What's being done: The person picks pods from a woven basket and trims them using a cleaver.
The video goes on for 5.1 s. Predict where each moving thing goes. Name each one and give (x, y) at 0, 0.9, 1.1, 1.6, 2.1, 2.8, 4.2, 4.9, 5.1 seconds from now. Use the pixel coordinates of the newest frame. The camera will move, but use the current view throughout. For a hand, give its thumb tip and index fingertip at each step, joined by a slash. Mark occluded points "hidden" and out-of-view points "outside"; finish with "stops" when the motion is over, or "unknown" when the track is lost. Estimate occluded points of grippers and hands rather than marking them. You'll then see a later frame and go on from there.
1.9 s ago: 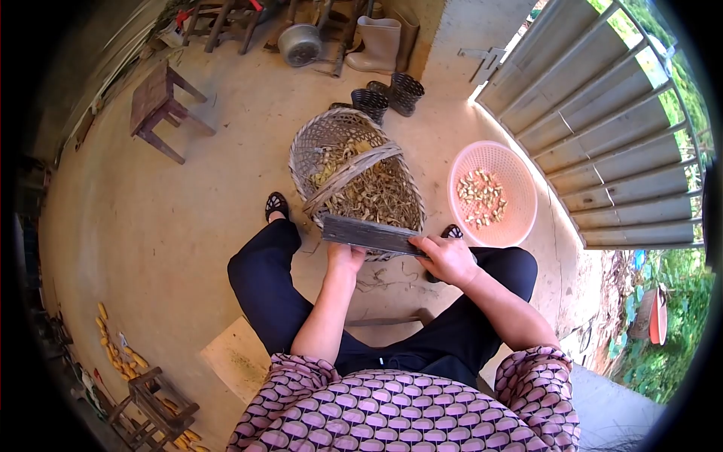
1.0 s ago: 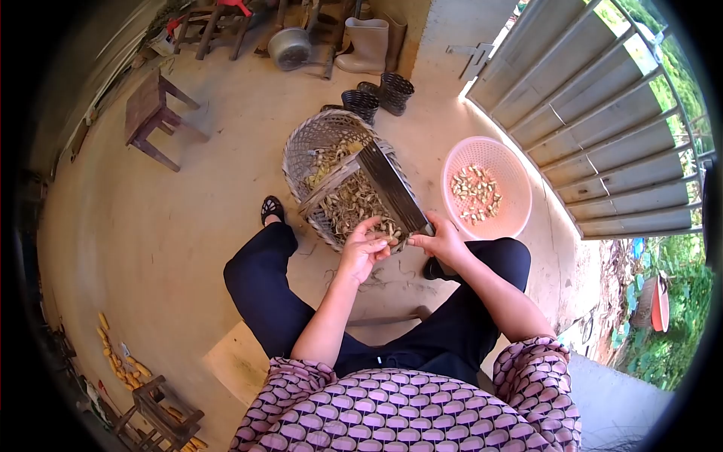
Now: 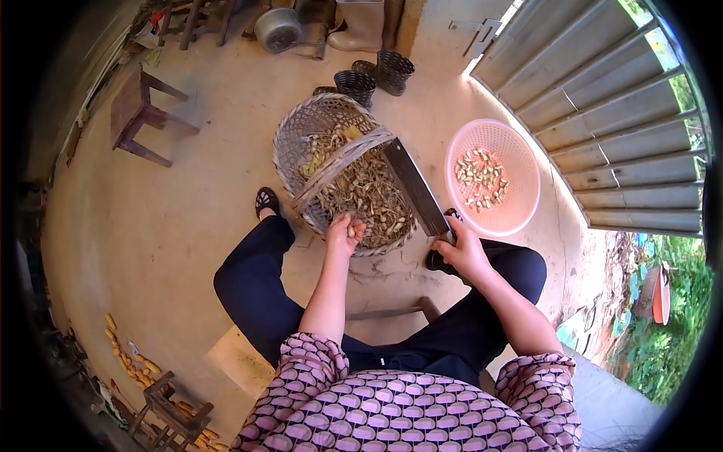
dark steel cleaver: (417, 190) (428, 193) (429, 193) (412, 195) (366, 237) (367, 240) (389, 204) (366, 236) (367, 236)
small tan pod: hidden hidden hidden (369, 217) (345, 249) (344, 250) (358, 227) (346, 244) (345, 245)
left hand: (347, 213)/(351, 212) (367, 218)/(366, 214) (377, 224)/(380, 217) (373, 222)/(371, 209) (350, 230)/(354, 230) (330, 219)/(342, 220) (364, 233)/(359, 223) (338, 221)/(337, 221) (331, 219)/(333, 221)
right hand: (436, 245)/(437, 227) (445, 245)/(445, 227) (445, 243)/(446, 226) (436, 247)/(435, 229) (430, 265)/(418, 246) (432, 261)/(417, 248) (426, 249)/(423, 227) (427, 261)/(413, 243) (427, 260)/(414, 244)

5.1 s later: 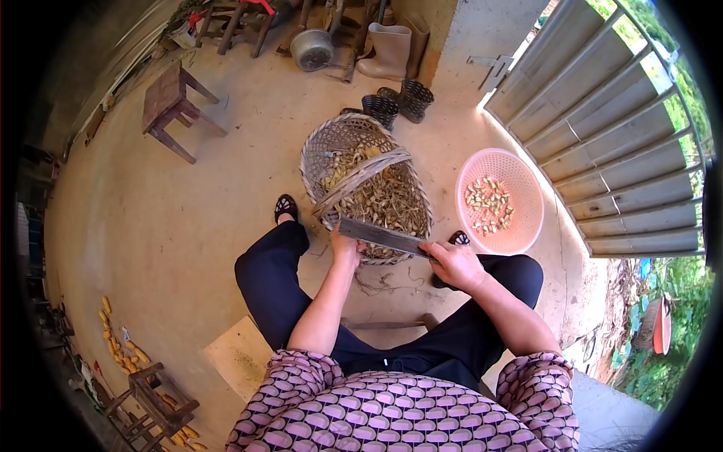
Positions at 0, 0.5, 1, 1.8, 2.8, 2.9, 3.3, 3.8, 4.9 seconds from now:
dark steel cleaver: (384, 236) (383, 237) (407, 208) (411, 202) (441, 206) (440, 204) (433, 200) (387, 247) (411, 217)
small tan pod: (361, 246) (370, 241) (379, 234) (369, 233) hidden hidden hidden hidden hidden
small tan pod: hidden hidden hidden hidden hidden hidden (389, 214) hidden (364, 239)
left hand: (351, 222)/(353, 223) (348, 224)/(347, 224) (379, 236)/(374, 231) (363, 229)/(374, 220) (350, 198)/(348, 200) (355, 198)/(354, 197) (383, 217)/(386, 213) (367, 225)/(375, 229) (354, 232)/(360, 242)
right hand: (436, 262)/(425, 246) (440, 257)/(428, 243) (431, 254)/(433, 233) (425, 251)/(430, 235) (454, 244)/(457, 231) (453, 242)/(456, 229) (447, 250)/(449, 236) (438, 274)/(431, 256) (446, 258)/(442, 242)

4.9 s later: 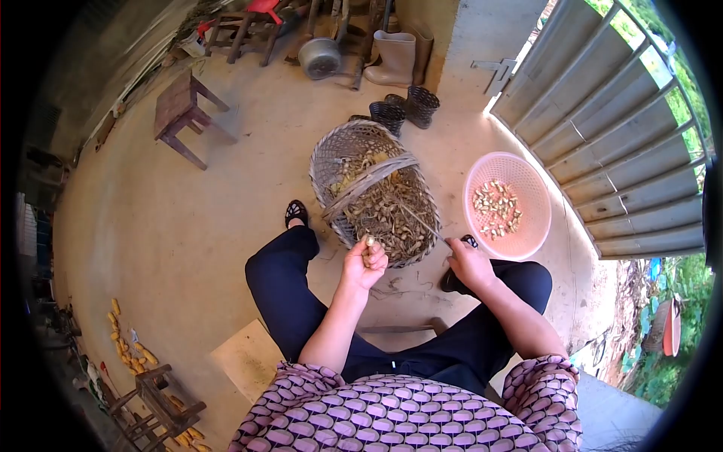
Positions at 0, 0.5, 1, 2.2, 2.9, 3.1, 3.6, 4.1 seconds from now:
dark steel cleaver: (417, 219) (412, 221) (411, 225) (418, 229) (427, 198) (420, 202) (415, 203) (431, 202)
small tan pod: (371, 241) (384, 249) (386, 245) (360, 223) (432, 253) (431, 252) (424, 254) (383, 251)
left hand: (361, 235)/(367, 244) (382, 244)/(383, 240) (382, 241)/(383, 239) (359, 228)/(355, 224) (427, 256)/(429, 255) (428, 254)/(429, 254) (418, 250)/(424, 249) (370, 234)/(382, 240)
right hand: (452, 259)/(448, 244) (441, 261)/(440, 242) (443, 262)/(441, 245) (454, 258)/(448, 246) (437, 255)/(441, 231) (436, 256)/(440, 233) (437, 254)/(439, 233) (444, 251)/(449, 233)

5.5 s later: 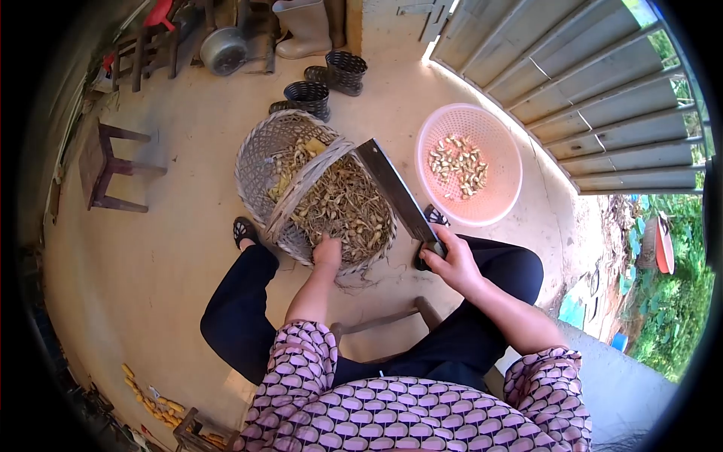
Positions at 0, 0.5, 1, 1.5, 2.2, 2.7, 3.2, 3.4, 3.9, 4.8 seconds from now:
dark steel cleaver: (398, 192) (391, 206) (385, 200) (375, 199) (326, 303) (328, 282) (331, 275) (332, 268) (354, 223) (385, 210)
small tan pod: hidden hidden hidden (346, 246) (320, 260) (328, 244) hidden hidden hidden hidden
left hand: (337, 244)/(336, 244) (332, 252)/(330, 249) (314, 247)/(311, 244) (345, 247)/(341, 246) (313, 262)/(318, 258) (315, 248)/(321, 242) (308, 248)/(319, 244) (305, 247)/(314, 245) (327, 274)/(332, 256) (347, 239)/(350, 232)
right hand: (425, 254)/(425, 229) (423, 261)/(422, 238) (415, 256)/(415, 232) (405, 258)/(403, 233) (397, 305)/(379, 296) (397, 290)/(379, 280) (397, 286)/(381, 273) (400, 281)/(384, 267) (396, 264)/(395, 241) (419, 258)/(419, 237)

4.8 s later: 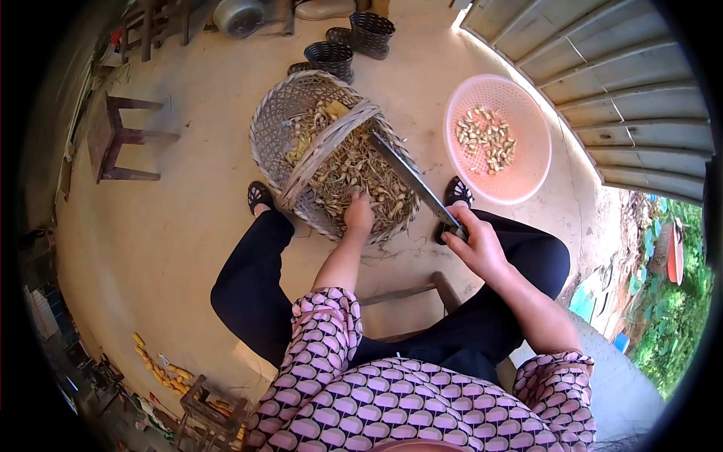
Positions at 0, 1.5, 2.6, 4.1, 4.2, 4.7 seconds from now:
dark steel cleaver: (413, 181) (364, 253) (412, 182) (360, 246) (362, 256) (364, 252)
small tan pod: hidden hidden hidden (334, 239) (336, 235) (343, 219)
left hand: (367, 208)/(370, 201) (333, 230)/(330, 227) (346, 201)/(344, 200) (353, 236)/(348, 226) (341, 229)/(344, 225) (330, 221)/(334, 221)
right hand: (447, 236)/(448, 214) (431, 264)/(419, 253) (444, 237)/(446, 216) (432, 269)/(420, 250) stops

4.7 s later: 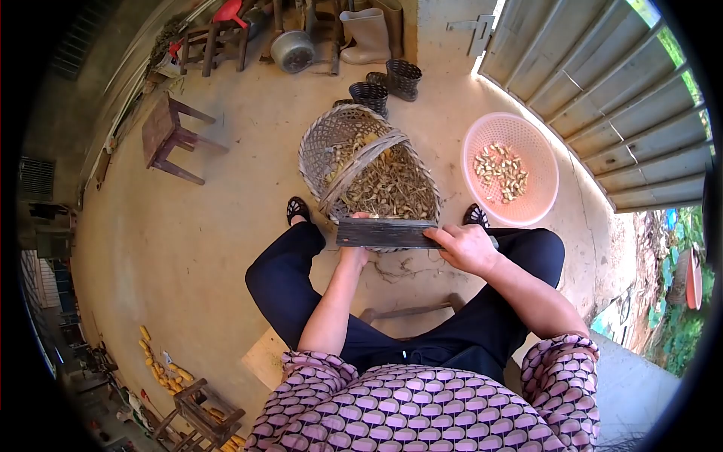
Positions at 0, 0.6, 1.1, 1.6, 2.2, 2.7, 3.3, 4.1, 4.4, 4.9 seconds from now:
dark steel cleaver: (387, 233) (389, 231) (393, 230) (407, 206) (390, 221) (392, 225) (415, 205) (413, 181) (416, 197) (473, 155)
small tan pod: (372, 216) hidden hidden (368, 222) (372, 231) (371, 230) (370, 228) (419, 246) (395, 229) (467, 215)
left hand: (361, 217)/(365, 217) (361, 216)/(367, 215) (364, 222)/(364, 215) (365, 220)/(366, 211) (369, 219)/(367, 216) (368, 218)/(364, 213) (373, 228)/(366, 223) (416, 251)/(418, 235) (385, 229)/(397, 216) (467, 208)/(475, 208)
right hand: (444, 249)/(431, 233) (444, 248)/(432, 233) (449, 241)/(439, 230) (444, 235)/(439, 220) (443, 245)/(434, 228) (445, 243)/(436, 229) (451, 235)/(448, 223) (434, 233)/(436, 214) (438, 246)/(441, 227) (479, 213)/(484, 195)

